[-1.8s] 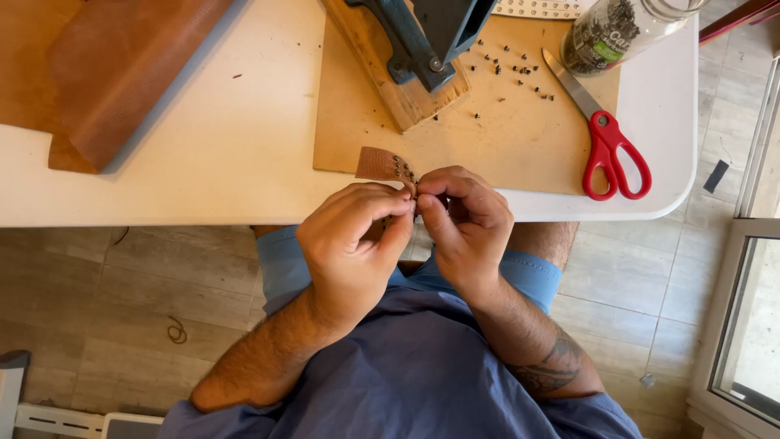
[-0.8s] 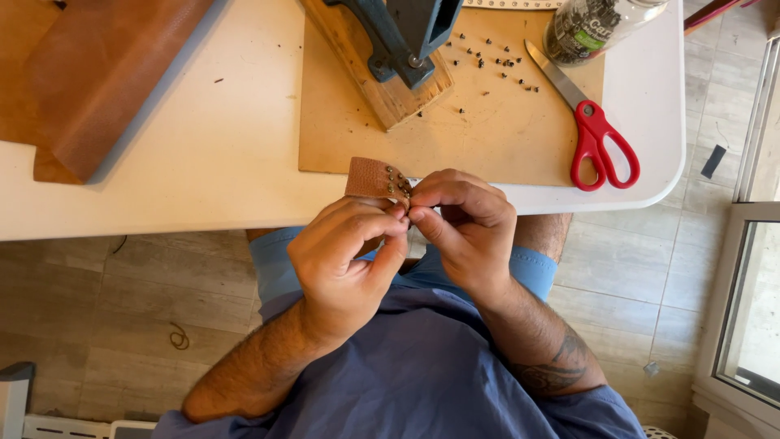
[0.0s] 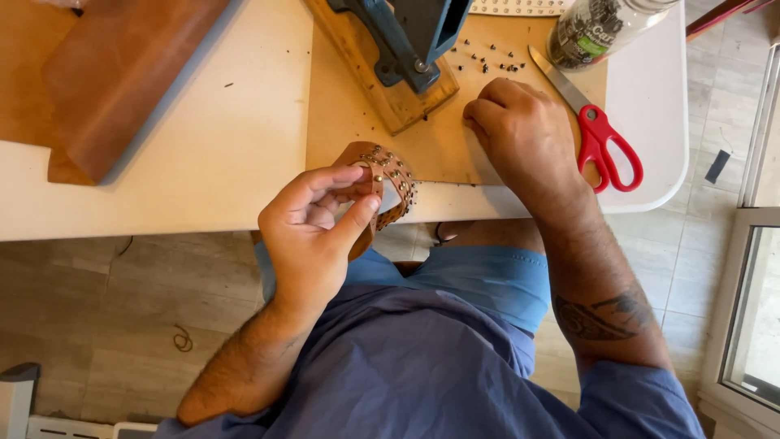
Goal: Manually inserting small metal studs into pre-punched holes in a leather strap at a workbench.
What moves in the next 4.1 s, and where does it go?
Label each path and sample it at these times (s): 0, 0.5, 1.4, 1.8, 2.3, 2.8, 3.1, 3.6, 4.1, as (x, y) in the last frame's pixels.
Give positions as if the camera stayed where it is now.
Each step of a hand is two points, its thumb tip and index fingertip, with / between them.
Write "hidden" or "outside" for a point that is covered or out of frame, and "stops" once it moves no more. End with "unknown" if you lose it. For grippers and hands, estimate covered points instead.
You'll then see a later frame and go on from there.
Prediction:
studded brown leather strap: (395, 180) (423, 278) (418, 206) (422, 206) (421, 227) (422, 228) (420, 228) (421, 226) (423, 220)
small metal stud: (461, 138) (456, 185) (426, 220) hidden hidden hidden hidden hidden hidden
left hand: (375, 198)/(357, 173) (417, 240)/(433, 241) (410, 204)/(408, 184) (422, 200)/(420, 176) (424, 198)/(435, 189) (418, 197)/(433, 196) (418, 194)/(432, 192) (419, 194)/(439, 195) (405, 194)/(429, 185)
right hand: (474, 110)/(476, 113) (465, 172)/(462, 169) (426, 222)/(432, 218) (425, 216)/(439, 209) (425, 209)/(453, 200) (421, 208)/(450, 201) (420, 208)/(435, 196) (410, 205)/(423, 195) (405, 205)/(420, 198)

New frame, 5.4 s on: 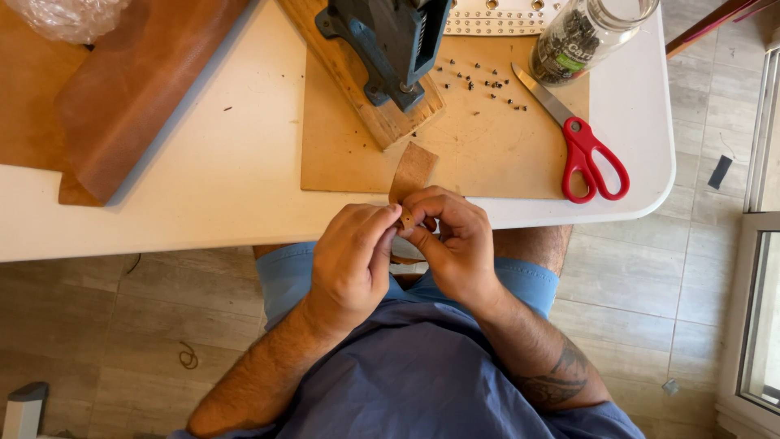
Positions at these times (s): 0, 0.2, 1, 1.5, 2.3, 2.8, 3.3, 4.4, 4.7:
studded brown leather strap: (406, 217) (404, 212) (369, 249) (412, 254) (470, 180) (452, 175) (430, 172) (433, 131) (433, 134)
left hand: (389, 219)/(399, 202) (379, 211)/(399, 209) (364, 213)/(363, 226) (384, 252)/(375, 253) (447, 203)/(447, 201) (438, 189)/(433, 191) (419, 174)/(417, 178) (440, 144)/(439, 141) (441, 144)/(441, 144)
right hand: (395, 223)/(408, 227) (394, 236)/(409, 222) (415, 234)/(426, 225) (433, 256)/(438, 247) (503, 153)/(506, 148) (509, 93)/(513, 93) (504, 91)/(510, 92) (444, 146)/(445, 153) (442, 153)/(439, 159)

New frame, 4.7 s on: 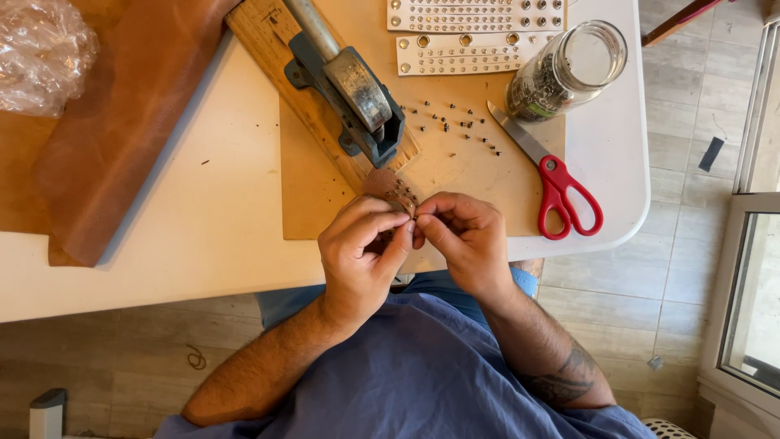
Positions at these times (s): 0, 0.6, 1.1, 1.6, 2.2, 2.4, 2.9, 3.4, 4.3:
studded brown leather strap: (405, 201) (404, 208) (403, 205) (411, 208) (417, 219) (412, 220) (395, 225) (386, 261) (389, 273)
left hand: (411, 216)/(411, 216) (407, 224)/(411, 222) (408, 221)/(413, 219) (417, 233)/(415, 222) (400, 234)/(399, 226) (395, 234)/(394, 223) (389, 231)/(388, 231) (374, 259)/(381, 261) (378, 259)/(382, 264)
right hand: (416, 214)/(413, 219) (404, 227)/(410, 223) (414, 222)/(413, 219) (417, 228)/(423, 224) (501, 161)/(500, 157) (505, 152)/(505, 148) (499, 154)/(505, 162) (395, 237)/(403, 240) (390, 260)/(394, 253)

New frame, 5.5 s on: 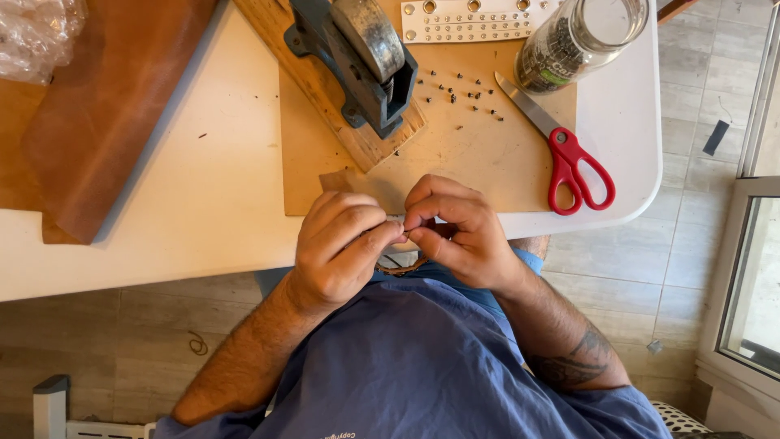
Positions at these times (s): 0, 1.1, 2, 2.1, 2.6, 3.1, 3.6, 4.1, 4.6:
studded brown leather strap: (400, 241) (391, 221) (386, 215) (384, 218) (385, 212) (384, 211) (397, 201) (402, 197) (405, 207)
left hand: (405, 223)/(401, 231) (375, 204)/(370, 208) (376, 200)/(376, 205) (379, 200)/(381, 204) (382, 196)/(382, 205) (379, 197)/(383, 206) (388, 204)/(392, 217) (393, 202)/(395, 212) (385, 202)/(388, 204)
right hand: (407, 226)/(407, 229) (489, 112)/(490, 109) (402, 198)/(396, 206) (396, 198)/(385, 199) (388, 203)/(385, 209) (386, 204)/(388, 210) (395, 210)/(404, 227) (397, 206)/(405, 221) (454, 195)/(452, 188)

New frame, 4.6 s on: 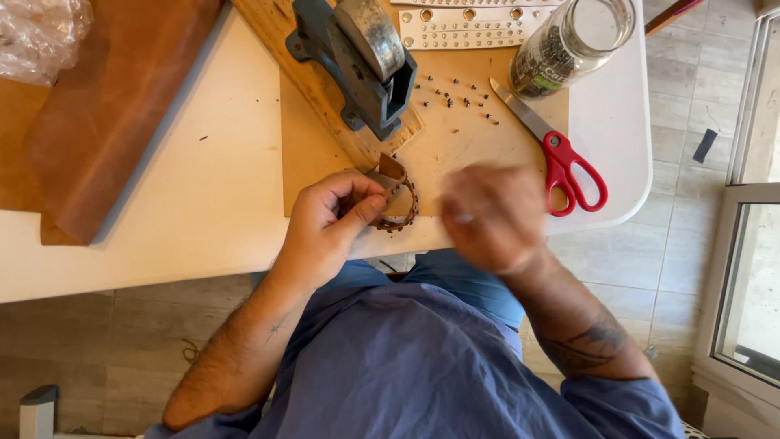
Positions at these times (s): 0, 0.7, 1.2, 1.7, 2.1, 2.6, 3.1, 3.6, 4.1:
studded brown leather strap: (403, 205) (385, 206) (380, 206) (385, 206) (385, 206) (390, 205) (388, 205) (383, 205) (365, 208)
glass jar of studs: (570, 46) (570, 31) (530, 50) (522, 58) (522, 58) (603, 42) (583, 42) stops
left hand: (384, 200)/(387, 203) (367, 193)/(354, 198) (364, 192)/(352, 198) (368, 193)/(353, 199) (368, 192)/(353, 199) (376, 196)/(360, 197) (362, 203)/(359, 186) (351, 204)/(354, 203) (344, 196)/(348, 192)
right hand: (451, 193)/(450, 185) (536, 81)/outside (532, 48)/(504, 33) (520, 34)/(494, 39) (540, 54)/(506, 30) (574, 65)/outside (590, 51)/outside (503, 91)/(504, 109) (494, 93)/(494, 106)

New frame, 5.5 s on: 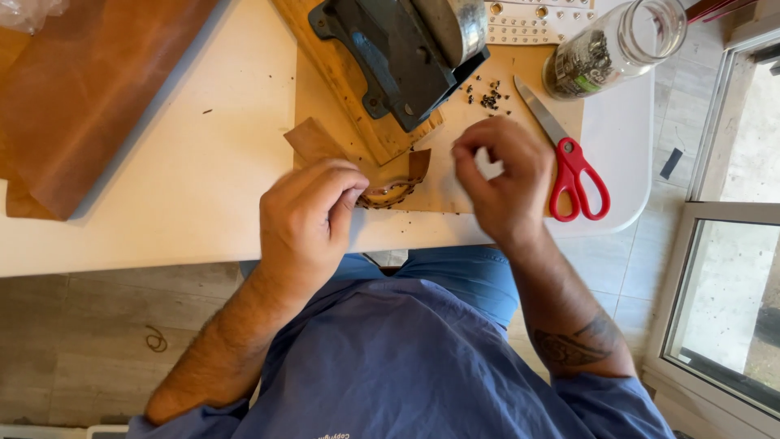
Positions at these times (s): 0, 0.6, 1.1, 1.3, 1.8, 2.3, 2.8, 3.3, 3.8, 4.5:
studded brown leather strap: (385, 195) (369, 202) (366, 201) (363, 201) (362, 194) (367, 195) (372, 208) (375, 214) (369, 210) (368, 212)
left hand: (358, 176)/(369, 185) (353, 185)/(345, 180) (357, 181)/(349, 175) (354, 184)/(349, 178) (356, 186)/(351, 182) (360, 189)/(361, 186) (364, 191)/(365, 190) (365, 192)/(372, 201) (360, 193)/(354, 180) (356, 190)/(369, 196)
right hand: (457, 147)/(458, 151) (385, 197)/(390, 196) (376, 193)/(381, 194) (367, 197)/(372, 191) (364, 199)/(380, 181) (366, 203)/(375, 181) (364, 210)/(374, 183) (369, 206)/(379, 183) (370, 200)/(381, 186) (374, 202)/(385, 178)

